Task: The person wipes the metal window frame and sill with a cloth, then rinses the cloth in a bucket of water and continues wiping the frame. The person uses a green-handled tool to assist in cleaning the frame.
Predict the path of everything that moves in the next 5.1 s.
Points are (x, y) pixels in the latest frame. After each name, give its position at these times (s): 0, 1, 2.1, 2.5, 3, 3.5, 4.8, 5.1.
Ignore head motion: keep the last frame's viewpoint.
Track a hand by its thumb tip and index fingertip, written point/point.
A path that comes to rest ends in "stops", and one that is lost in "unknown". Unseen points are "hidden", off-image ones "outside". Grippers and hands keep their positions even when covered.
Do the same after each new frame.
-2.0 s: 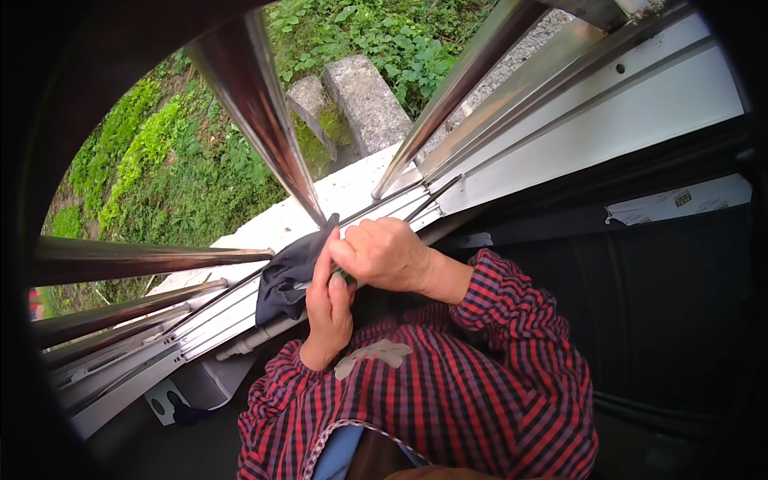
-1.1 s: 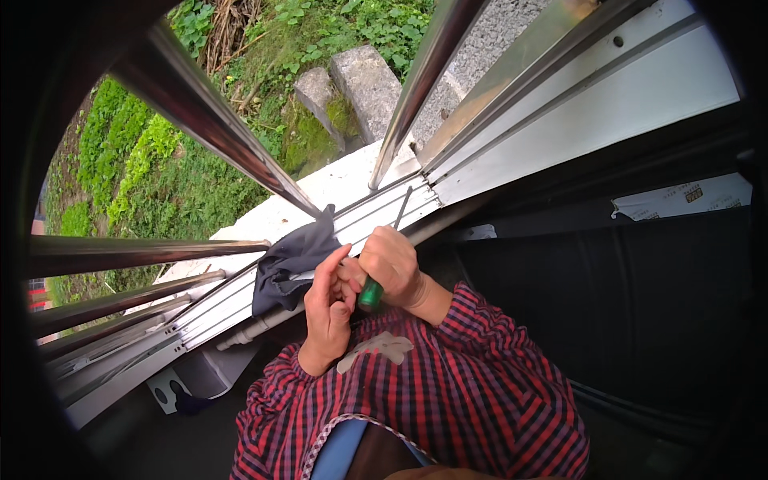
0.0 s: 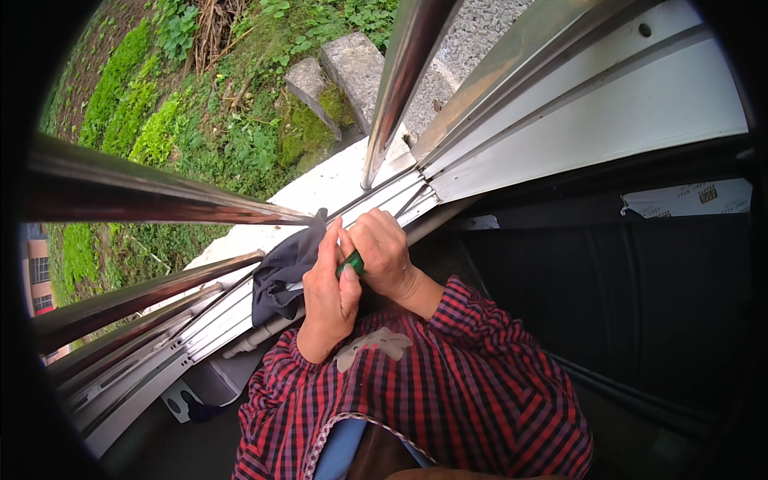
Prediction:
dark grey cloth: (283, 268) (283, 268) (210, 370) (185, 316) (307, 248) (224, 305) (186, 340) (186, 340)
green-handled screwdriver: (377, 238) (397, 238) (355, 300) (351, 303) (380, 297) (262, 324) (223, 342) (200, 319)
left hand: (351, 266)/(335, 220) (345, 305)/(335, 270) (177, 380)/(170, 366) (197, 314)/(185, 316) (324, 217)/(324, 212) (194, 313)/(193, 295) (223, 339)/(189, 334) (219, 334)/(186, 323)
right hand: (342, 234)/(359, 241) (355, 250)/(374, 245) (388, 336)/(374, 294) (364, 331)/(367, 299) (403, 324)/(399, 294) (290, 342)/(282, 319) (210, 348)/(222, 344) (183, 310)/(200, 315)

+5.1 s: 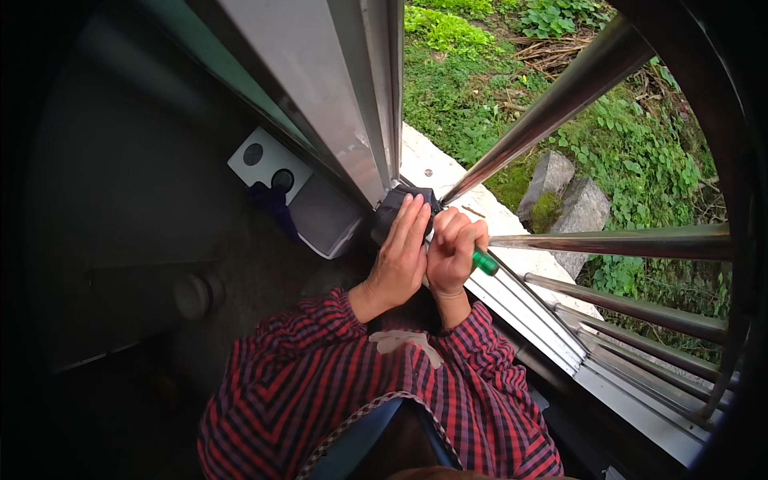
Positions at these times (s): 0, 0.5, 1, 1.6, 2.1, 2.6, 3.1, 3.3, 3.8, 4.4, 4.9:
dark grey cloth: (400, 206) (405, 202) (405, 200) (412, 206) (412, 208) (440, 231) stops
green-handled screwdriver: (466, 248) (463, 251) (456, 243) (460, 238) (469, 241) (482, 252) (489, 250) (486, 251) (491, 250) (532, 288) (532, 288)
left hand: (418, 249)/(428, 209) (429, 223)/(443, 208) (437, 227)/(451, 207) (399, 239)/(406, 216) (398, 244)/(410, 228) (377, 145)/(372, 142) (367, 157)/(368, 153) (367, 159)/(367, 154) (416, 175)/(432, 164) (431, 118)/(433, 108) (417, 115)/(406, 111)
right hand: (474, 227)/(463, 243) (461, 271)/(471, 251) (460, 264)/(468, 251) (449, 242)/(452, 226) (438, 236)/(443, 228) (442, 237)/(445, 231) (444, 235)/(447, 232) (447, 237)/(449, 232) (446, 239)/(452, 231) (398, 133)/(405, 124) (410, 123)/(413, 126)

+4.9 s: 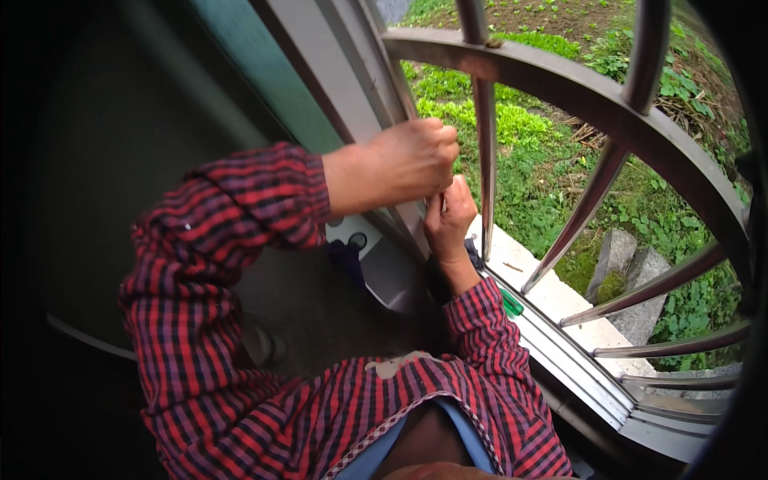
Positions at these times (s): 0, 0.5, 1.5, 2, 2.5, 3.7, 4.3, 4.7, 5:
dark grey cloth: (472, 256) (472, 256) (472, 256) (455, 258) (503, 305) (465, 252) (455, 235) hidden hidden
green-handled screwdriver: (506, 299) (506, 299) (505, 312) (452, 293) (509, 338) (488, 293) (452, 249) (468, 235) (472, 244)
left hand: (429, 175)/(421, 173) (416, 172)/(408, 168) (418, 163)/(411, 162) (415, 167)/(407, 167) (435, 232)/(448, 221) (461, 285)/(470, 255) (470, 252)/(478, 239) (469, 233)/(473, 224) (475, 241)/(478, 233)
right hand: (434, 184)/(436, 186) (418, 185)/(422, 182) (509, 319)/(511, 309) (451, 279)/(454, 279) (506, 336)/(507, 328) (481, 298)/(483, 280) (479, 263)/(480, 254) (605, 204)/(590, 190) (543, 97)/(540, 107)

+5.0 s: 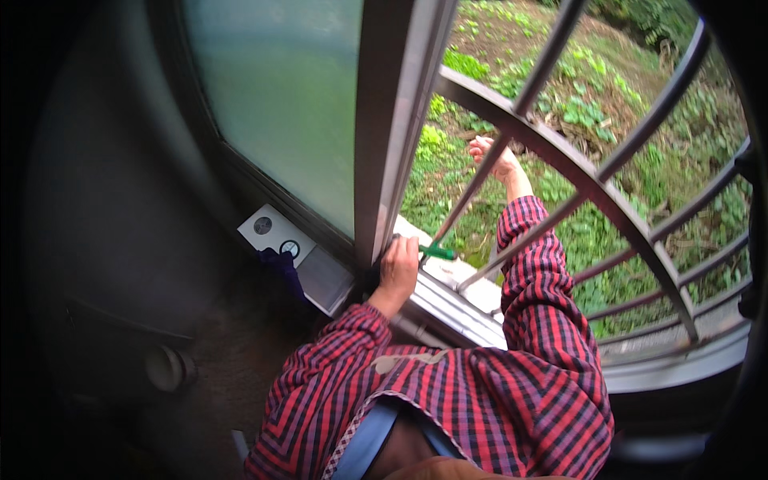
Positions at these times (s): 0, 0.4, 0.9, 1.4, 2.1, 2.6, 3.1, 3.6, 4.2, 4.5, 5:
dark grey cloth: hidden hidden hidden (413, 258) (407, 250) (402, 243) (394, 249) stops
green-handled screwdriver: (430, 251) (423, 246) (409, 241) (407, 242) (422, 221) (419, 184) (402, 203) (426, 190) (374, 166) (375, 169) (378, 174)
left hand: (413, 250)/(416, 244) (408, 247)/(406, 234) (398, 246)/(393, 223) (397, 244)/(397, 222) (414, 228)/(415, 213) (411, 273)/(413, 255) (402, 282)/(400, 258) (411, 286)/(402, 255) (415, 289)/(407, 260) stops
right hand: (476, 135)/(470, 142) (420, 134)/(414, 150) (446, 199)/(413, 209) (429, 194)/(421, 205) (442, 194)/(432, 203) (450, 138)/(441, 152) (429, 140)/(425, 150) (452, 147)/(451, 165) (365, 126)/(374, 140) (342, 144)/(347, 161) (376, 130)/(382, 150)

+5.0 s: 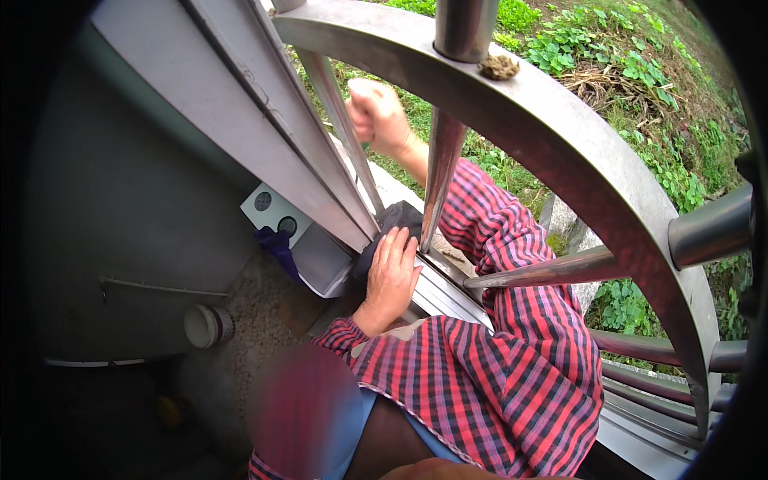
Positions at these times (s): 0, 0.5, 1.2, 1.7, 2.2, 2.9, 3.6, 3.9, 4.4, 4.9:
dark grey cloth: (396, 224) (396, 229) (407, 219) (404, 217) (399, 229) (379, 214) (370, 201) (361, 205) stops
green-handled screwdriver: (364, 138) (380, 132) (401, 125) (438, 153) (495, 163) (461, 239) (378, 209) (363, 182) (389, 159) (381, 164)
left hand: (420, 269)/(414, 238) (416, 268)/(415, 246) (398, 255)/(388, 236) (393, 243)/(391, 234) (399, 255)/(399, 251) (373, 218)/(368, 218) (371, 234)/(365, 214) (363, 222)/(359, 203) (369, 216)/(373, 199) (376, 225)/(380, 212)
right hand: (355, 85)/(367, 108) (319, 124)/(326, 137) (405, 71)/(410, 97) (457, 92)/(454, 106) (501, 105)/(503, 125) (459, 289)/(465, 293) (398, 212)/(395, 225) (350, 166)/(357, 179) (391, 128)/(380, 151) (366, 141)/(369, 158)

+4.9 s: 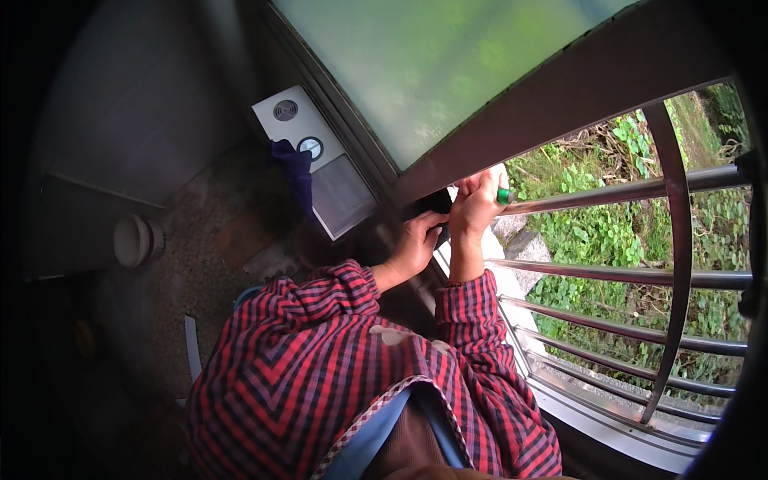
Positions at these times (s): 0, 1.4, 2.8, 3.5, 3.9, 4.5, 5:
dark grey cloth: (432, 206) (443, 212) (437, 228) (451, 324) (415, 287) (393, 266) (431, 245)
green-handled screwdriver: (492, 196) (478, 187) (476, 264) (491, 335) (458, 282) (454, 254) (486, 304)
left hand: (436, 229)/(446, 219) (454, 268)/(462, 263) (416, 270)/(424, 268) (426, 301)/(436, 302) (394, 256)/(405, 245) (360, 239)/(371, 224) (413, 232)/(430, 213)
right hand: (490, 162)/(482, 181) (489, 153)/(479, 168) (475, 245)/(468, 263) (503, 355)/(490, 362) (462, 286)/(457, 295) (460, 242)/(449, 251) (499, 349)/(487, 345)

